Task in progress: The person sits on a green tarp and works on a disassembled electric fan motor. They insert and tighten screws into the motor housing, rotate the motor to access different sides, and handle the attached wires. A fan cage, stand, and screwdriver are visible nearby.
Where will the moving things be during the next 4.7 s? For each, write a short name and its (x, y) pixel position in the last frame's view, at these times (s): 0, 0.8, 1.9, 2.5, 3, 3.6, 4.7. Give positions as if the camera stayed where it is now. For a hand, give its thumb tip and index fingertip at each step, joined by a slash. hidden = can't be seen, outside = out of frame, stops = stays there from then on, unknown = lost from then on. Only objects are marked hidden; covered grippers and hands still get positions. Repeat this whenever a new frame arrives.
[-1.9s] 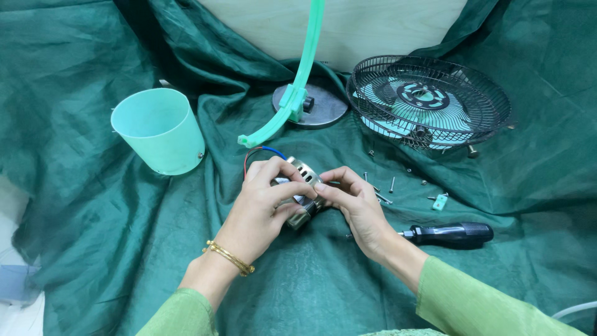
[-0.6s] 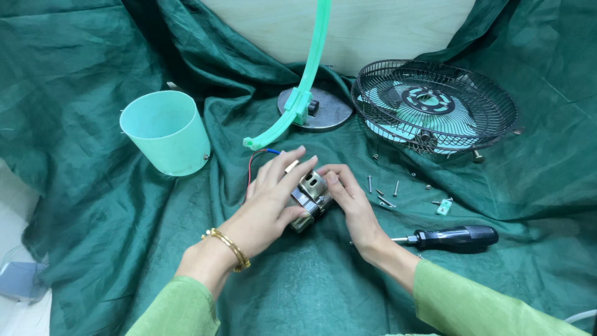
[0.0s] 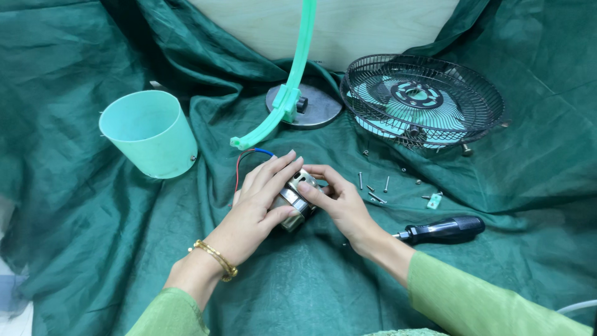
right hand: (303, 187)/(299, 172) (306, 177)/(295, 171) (301, 183)/(296, 175) (311, 189)/(298, 174) (314, 186)/(300, 172) (315, 194)/(298, 172) (300, 184)/(294, 173)

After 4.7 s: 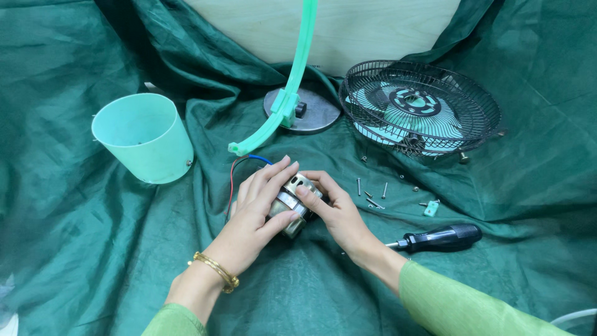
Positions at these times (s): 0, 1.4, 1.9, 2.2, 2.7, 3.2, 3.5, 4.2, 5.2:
left hand: (296, 217)/(297, 167) (297, 223)/(300, 168) (300, 220)/(303, 169) (295, 221)/(300, 173) (297, 232)/(297, 172) (283, 217)/(267, 172) (282, 214)/(267, 181) (279, 228)/(270, 182) (284, 227)/(270, 183)
right hand: (302, 191)/(295, 179) (311, 201)/(299, 181) (307, 201)/(301, 179) (300, 192)/(300, 187) (317, 215)/(309, 196) (304, 208)/(304, 185) (300, 210)/(290, 175) (297, 225)/(292, 181) (296, 201)/(291, 176)

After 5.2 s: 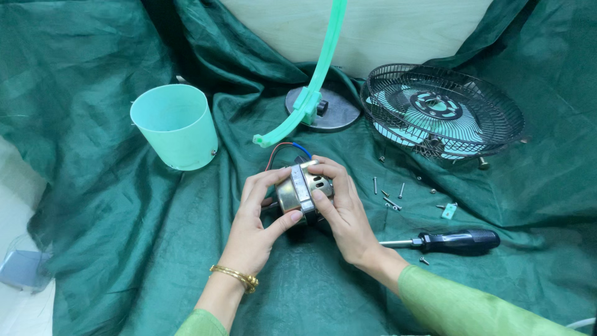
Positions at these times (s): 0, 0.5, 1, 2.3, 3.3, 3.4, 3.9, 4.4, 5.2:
left hand: (302, 215)/(290, 172) (303, 217)/(291, 174) (301, 218)/(292, 173) (305, 219)/(305, 169) stops
right hand: (316, 191)/(311, 167) (313, 189)/(314, 171) (317, 213)/(312, 172) (330, 208)/(316, 168) (324, 210)/(318, 171) (325, 210)/(318, 172) (321, 211)/(320, 173) (318, 215)/(317, 172) (322, 206)/(319, 164)

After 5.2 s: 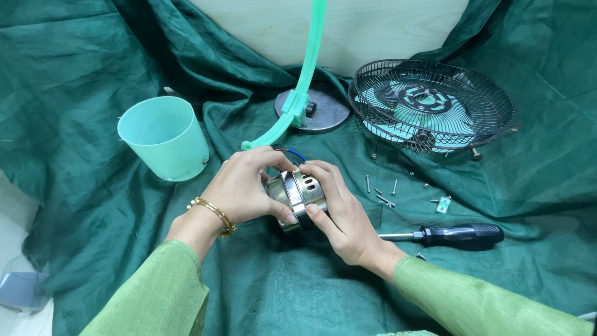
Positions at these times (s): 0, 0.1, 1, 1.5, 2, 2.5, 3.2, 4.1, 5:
metal fan motor with wires: (296, 196) (296, 196) (300, 200) (312, 203) (307, 194) (323, 184) (328, 185) (324, 184) (319, 188)
long silver screw: (395, 187) (395, 187) (395, 187) (395, 187) hidden hidden hidden (407, 203) (341, 170)
left hand: (290, 222)/(292, 174) (291, 223)/(292, 173) (301, 213)/(292, 173) (299, 229)/(293, 185) (320, 218)/(279, 205) (336, 195)/(309, 160) (340, 197)/(308, 166) (332, 187)/(301, 167) (306, 169)/(303, 159)
right hand: (309, 207)/(305, 167) (309, 206)/(305, 166) (317, 177)/(297, 171) (344, 184)/(330, 170) (386, 203)/(385, 193) (394, 193)/(394, 189) (399, 209)/(392, 199) (405, 211)/(404, 198) (351, 179)/(354, 180)

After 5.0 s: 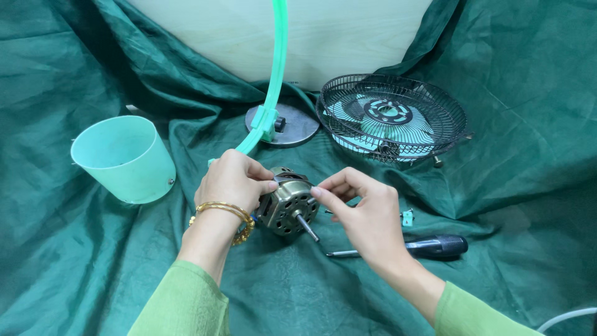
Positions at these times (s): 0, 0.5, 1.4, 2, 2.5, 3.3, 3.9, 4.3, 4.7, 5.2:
metal fan motor with wires: (287, 203) (291, 205) (291, 203) (291, 203) (297, 200) (299, 205) (302, 214) (307, 218) stops
long silver screw: (307, 185) (306, 183) (290, 187) (286, 182) hidden hidden hidden hidden hidden hidden
small silver nut: hidden hidden hidden hidden hidden hidden (310, 189) (319, 197) stops
left hand: (274, 184)/(270, 175) (287, 180)/(282, 167) (282, 184)/(279, 175) (279, 185)/(278, 173) (297, 184)/(286, 179) (292, 192)/(302, 175) (298, 200)/(301, 193) (304, 209)/(309, 201) stops
right hand: (318, 193)/(321, 193) (317, 195)/(314, 183) (304, 202)/(299, 190) (288, 188)/(294, 169) (312, 176)/(312, 168) (370, 199)/(370, 191) (318, 193)/(316, 180) (327, 199)/(326, 187) (328, 202)/(326, 190) (326, 203)/(321, 196)

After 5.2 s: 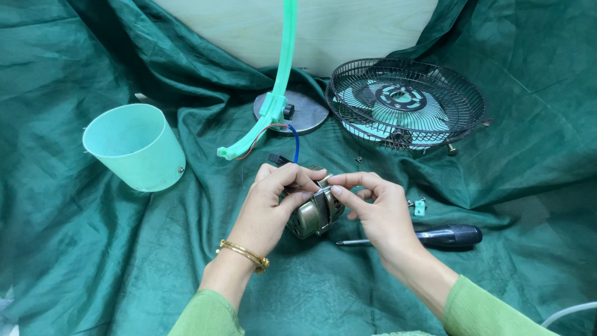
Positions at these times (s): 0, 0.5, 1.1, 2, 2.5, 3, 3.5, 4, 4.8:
left hand: (310, 193)/(313, 191) (312, 194)/(323, 187) (305, 192)/(318, 190) (308, 185)/(308, 161) (308, 186)/(307, 166) (304, 181)/(304, 163) (305, 182)/(304, 165) (307, 185)/(305, 166) (309, 192)/(307, 171)
right hand: (335, 190)/(330, 184) (333, 186)/(333, 175) (331, 180)/(328, 170) (325, 166)/(318, 162) (322, 167)/(315, 161) (328, 170)/(316, 158) (334, 154)/(319, 164) (322, 167)/(319, 166) (323, 174)/(321, 166)

